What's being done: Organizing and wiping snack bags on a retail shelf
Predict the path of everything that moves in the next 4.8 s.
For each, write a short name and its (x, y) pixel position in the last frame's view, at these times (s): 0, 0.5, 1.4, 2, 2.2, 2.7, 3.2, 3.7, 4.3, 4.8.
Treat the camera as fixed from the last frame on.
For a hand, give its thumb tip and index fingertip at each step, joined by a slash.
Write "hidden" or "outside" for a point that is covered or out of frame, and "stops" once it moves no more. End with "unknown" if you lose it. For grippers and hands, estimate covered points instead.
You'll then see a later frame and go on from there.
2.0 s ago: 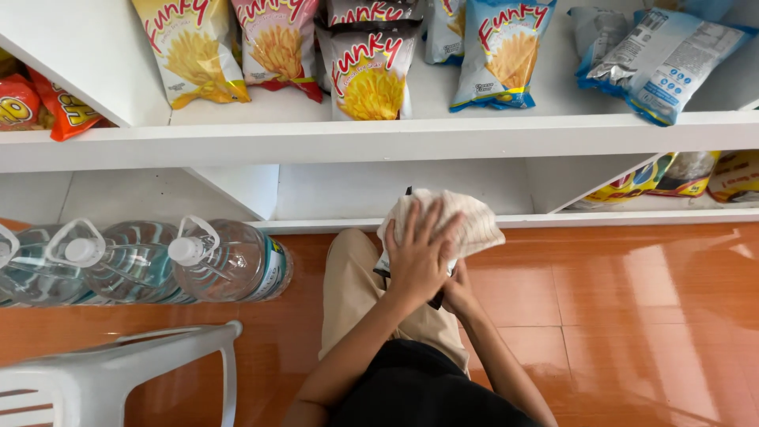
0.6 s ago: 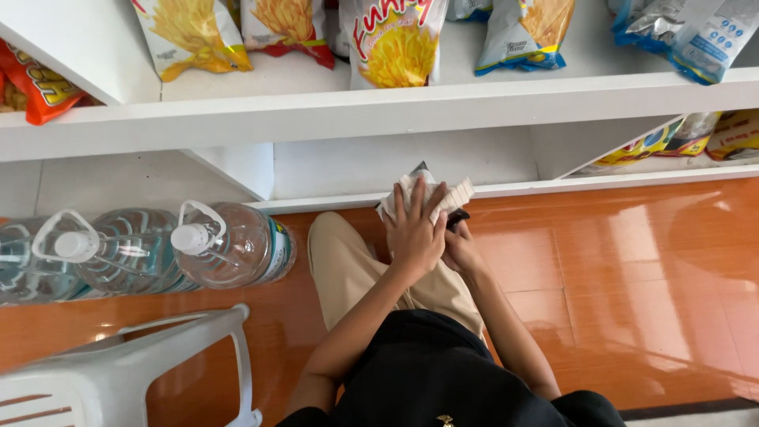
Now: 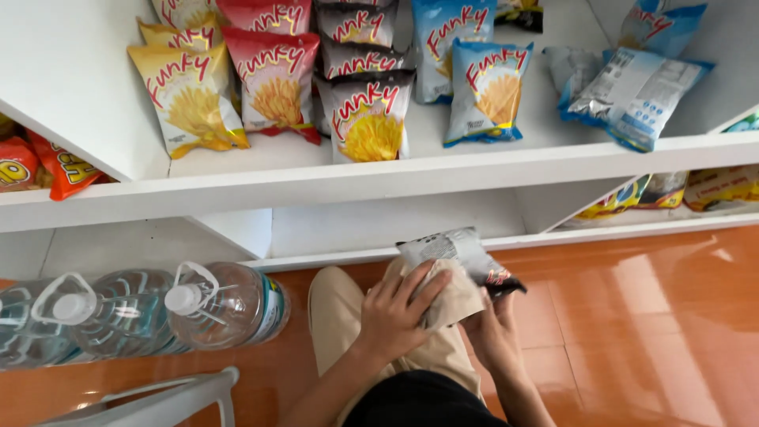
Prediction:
white striped cloth: (445, 297) (382, 313) (183, 29) (492, 41) (459, 69) (436, 29) (438, 81) (506, 128) (223, 140) (282, 1)
black Funky snack bag: (463, 261) (427, 276) (254, 27) (255, 134) (255, 134) (255, 134) (255, 134) (255, 134) (271, 135) (314, 59)
blue Funky snack bag: (487, 93) (487, 93) (538, 102) stops
blue Funky snack bag: (451, 42) (450, 26) (542, 45) (564, 26) (572, 26) (573, 32) (574, 26) (576, 33) (568, 42) (568, 42)
left hand: (451, 312)/(445, 270) (398, 325)/(387, 285) (236, 16)/(175, 8) (493, 52)/(479, 36) (482, 82)/(480, 61) (463, 14)/(447, 6) (462, 84)/(443, 67) (482, 134)/(479, 139) (225, 149)/(205, 117) (271, 27)/outside
right hand: (481, 293)/(486, 270) (408, 85)/(408, 69) (471, 33)/(476, 15) (500, 72)/(492, 60) (502, 66)/(492, 57) (515, 67)/(495, 66) (518, 63)/(496, 59) (506, 72)/(495, 68) (438, 73)/(422, 54) (314, 82)/(333, 30)

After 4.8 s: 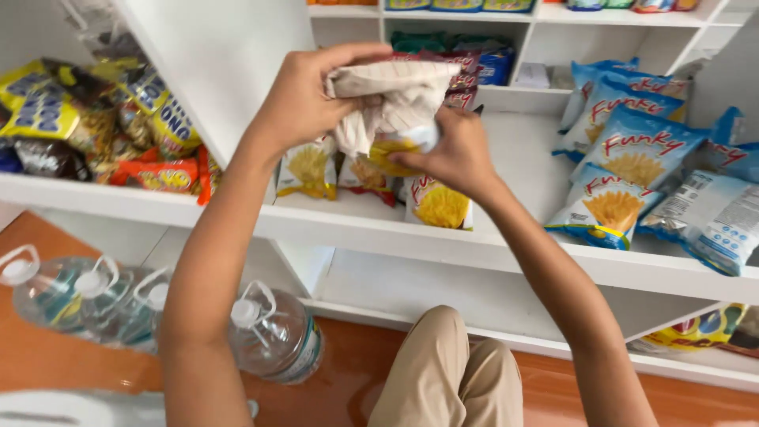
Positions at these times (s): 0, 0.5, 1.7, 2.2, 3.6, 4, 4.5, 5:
white striped cloth: (389, 97) (570, 46) (558, 66) (586, 263) (559, 266) (524, 343) (528, 356) (484, 336)
black Funky snack bag: (403, 140) (585, 46) (531, 92) (529, 81) stops
black Funky snack bag: (676, 95) (676, 95) (676, 95) (680, 99) (712, 202) (549, 397) (524, 418) (516, 382)
blue Funky snack bag: (640, 148) (685, 155) (664, 136) (618, 165) stops
left hand: (376, 114)/(387, 52) (551, 55)/(548, 13) (536, 51)/(568, 15) (557, 224)/(578, 214) (543, 271)/(542, 246) (515, 384)/(510, 334) (514, 376)/(524, 346) (499, 348)/(490, 326)
right hand: (399, 157)/(423, 121) (612, 107)/(617, 89) (665, 129)/(700, 117) (668, 117)/(689, 107) outside/(741, 233) (570, 413)/(550, 412) (504, 415)/(510, 401) (516, 408)/(520, 392)

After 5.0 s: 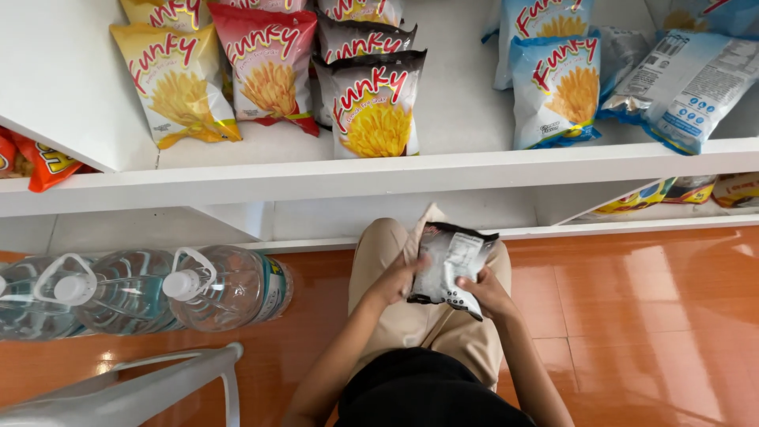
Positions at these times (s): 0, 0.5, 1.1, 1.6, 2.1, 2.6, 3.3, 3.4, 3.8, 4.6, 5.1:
white striped cloth: (420, 231) (448, 285) (446, 233) (393, 223) (394, 254) (388, 198) (376, 92) (395, 88) (280, 25) (271, 49) (217, 64)
black Funky snack bag: (452, 268) (460, 257) (452, 285) (455, 252) (545, 62) outside outside stops
black Funky snack bag: (374, 107) (374, 107) (374, 107) (374, 107) (374, 107) (374, 107) (425, 84) (441, 70) outside (426, 6) (426, 6)
blue Funky snack bag: (556, 91) (556, 91) (556, 91) (556, 91) (556, 91) (556, 91) (556, 91) (556, 91) (556, 91) (525, 85) (609, 94)
left hand: (434, 241)/(425, 219) (436, 281)/(457, 279) (442, 242)/(436, 223) (428, 267)/(413, 241) (419, 272)/(410, 244) unknown
right hand: (459, 281)/(462, 266) (473, 273)/(472, 270) (444, 293)/(454, 275) (516, 272)/(496, 251) (529, 96)/(554, 68) outside (395, 132)/(449, 71) (418, 110)/(479, 46) (439, 4)/outside (476, 79)/(548, 23) (611, 102)/(664, 84)

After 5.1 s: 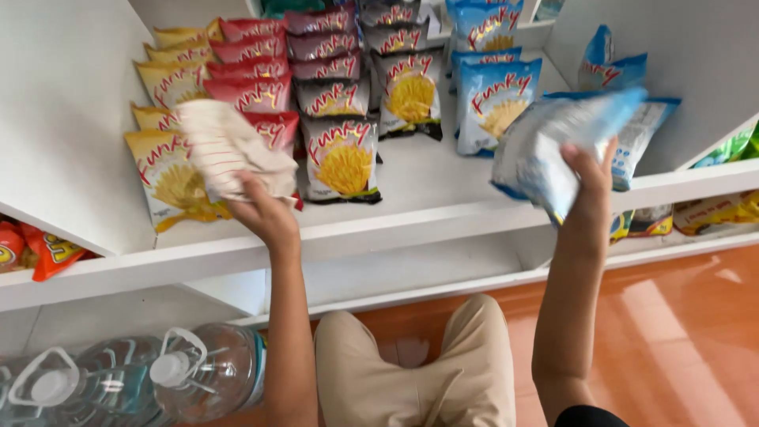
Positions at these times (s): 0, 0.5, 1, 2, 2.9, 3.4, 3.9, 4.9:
white striped cloth: (235, 152) (457, 321) (386, 281) (381, 326) (387, 277) (383, 304) (347, 248) (285, 127)
blue Funky snack bag: (557, 148) (458, 334) (430, 336) (442, 318) (418, 338) (472, 277) (411, 115) (416, 109)
red Funky snack bag: (273, 136) (273, 136) (273, 136) (273, 136) (273, 136) (273, 136) (273, 136) (253, 157)
left hand: (251, 174)/(232, 161) (460, 349)/(453, 310) (378, 279)/(387, 281) (391, 333)/(391, 323) (393, 288)/(391, 303) (436, 302)/(391, 282) (364, 246)/(353, 223) (271, 152)/(262, 109)
right hand: (561, 154)/(599, 137) (474, 336)/(472, 326) (439, 355)/(439, 328) (454, 324)/(456, 286) (433, 340)/(433, 309) (442, 323)/(470, 280) (413, 143)/(436, 107) (300, 160)/(299, 120)

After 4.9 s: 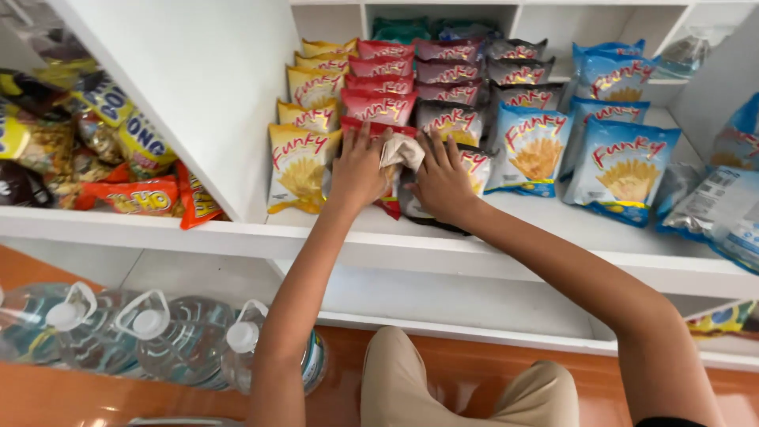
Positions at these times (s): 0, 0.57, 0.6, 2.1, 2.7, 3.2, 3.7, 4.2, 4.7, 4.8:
white striped cloth: (401, 151) (320, 137) (319, 136) (313, 135) (308, 134) (304, 135) (333, 149) (271, 132) (353, 234) (391, 291)
blue Funky snack bag: (529, 149) (529, 149) (529, 149) (529, 149) (529, 149) (529, 149) (529, 149) (518, 204) (628, 240) (596, 304)
yellow Funky snack bag: (301, 168) (327, 191) (328, 193) (326, 181) (325, 177) (319, 183) (328, 191) stops
red Funky snack bag: (377, 172) (387, 190) stops
black Funky snack bag: (448, 187) (460, 205) stops
left hand: (383, 171)/(385, 132) (318, 162)/(300, 132) (318, 162)/(299, 133) (308, 161)/(297, 142) (305, 157)/(298, 143) (302, 156)/(293, 142) (325, 166)/(322, 140) (291, 135)/(246, 136) (340, 255)/(353, 227) (404, 326)/(411, 306)
right hand: (407, 183)/(415, 147) (375, 148)/(385, 120) (378, 136)/(390, 110) (429, 54)/(444, 64) (431, 92)/(445, 103) (439, 136)/(454, 129) (452, 102)/(463, 116) (511, 237)/(506, 178) (669, 235)/(634, 228) (641, 294)/(605, 291)

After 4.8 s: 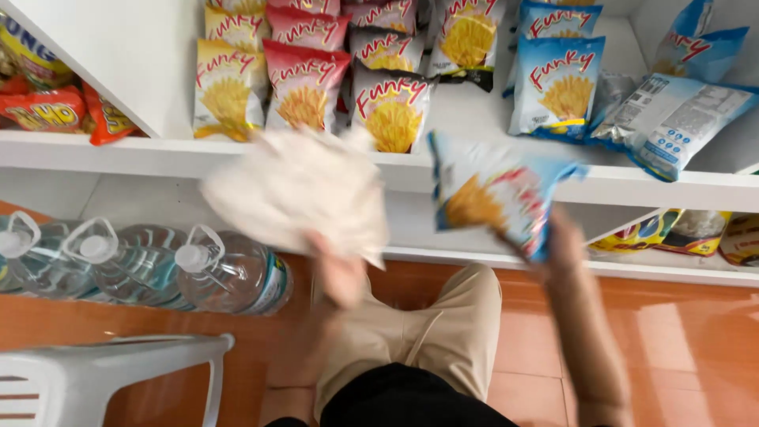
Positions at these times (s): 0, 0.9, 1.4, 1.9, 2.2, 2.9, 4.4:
white striped cloth: (302, 196) (403, 220) (410, 270) (401, 163) (410, 165) (339, 164) (444, 234)
blue Funky snack bag: (498, 196) (441, 282) (502, 234) (459, 35) (447, 41) (453, 79) (453, 79)
blue Funky snack bag: (557, 88) (557, 88) (557, 88) (557, 88) (557, 88) (556, 66) (461, 267)
left hand: (314, 228)/(328, 211) (404, 238)/(403, 230) (435, 254)/(435, 233) (386, 169)/(395, 141) (397, 162)/(398, 142) (353, 161)/(340, 137) (454, 268)/(451, 258)
right hand: (545, 186)/(517, 187) (448, 298)/(457, 273) (461, 256)/(567, 220) (435, 55)/outside (425, 55)/outside (523, 69)/(602, 36) (469, 286)/(491, 240)

